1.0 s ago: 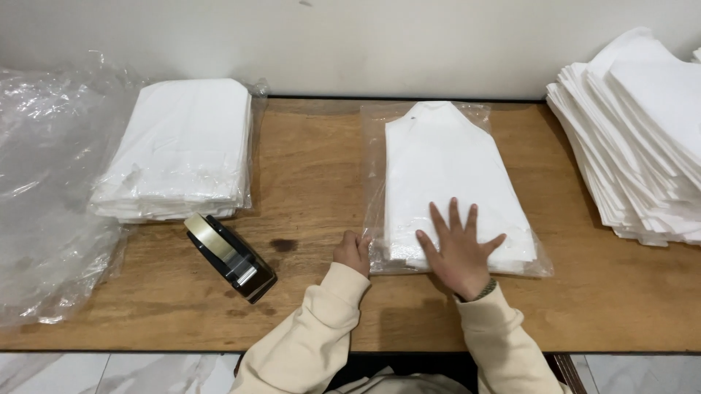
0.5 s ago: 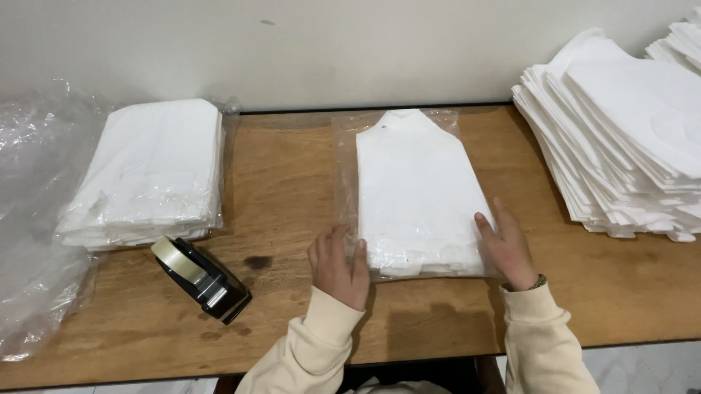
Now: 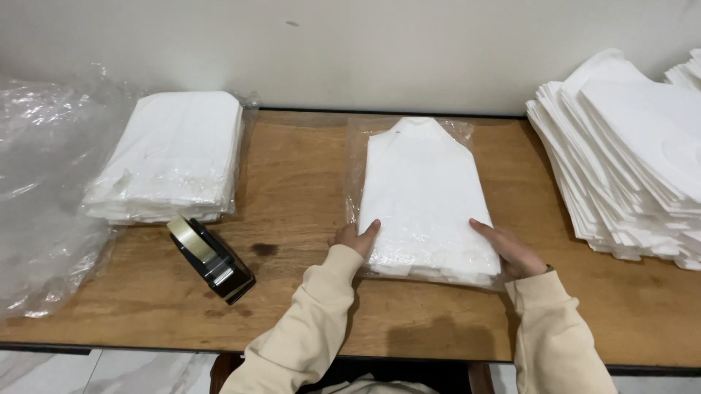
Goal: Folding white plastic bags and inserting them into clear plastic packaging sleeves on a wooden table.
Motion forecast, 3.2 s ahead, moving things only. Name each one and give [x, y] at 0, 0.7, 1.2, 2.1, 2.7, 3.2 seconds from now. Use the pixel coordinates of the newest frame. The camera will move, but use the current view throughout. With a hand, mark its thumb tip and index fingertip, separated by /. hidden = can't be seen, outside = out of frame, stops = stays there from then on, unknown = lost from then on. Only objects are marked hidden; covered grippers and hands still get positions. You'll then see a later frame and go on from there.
stack of white bags in a clear plastic sleeve: [424, 200] [403, 225] [288, 157] [158, 143] [144, 136] [155, 136]
left hand: [380, 220]/[356, 226] [341, 218]/[316, 230] [204, 170]/[199, 176] [80, 156]/[77, 160] [60, 157]/[21, 167] [93, 162]/[64, 175]
right hand: [464, 216]/[475, 225] [443, 259]/[448, 237] [322, 201]/[334, 173] [174, 159]/[203, 154] [143, 133]/[196, 128] [167, 158]/[213, 141]

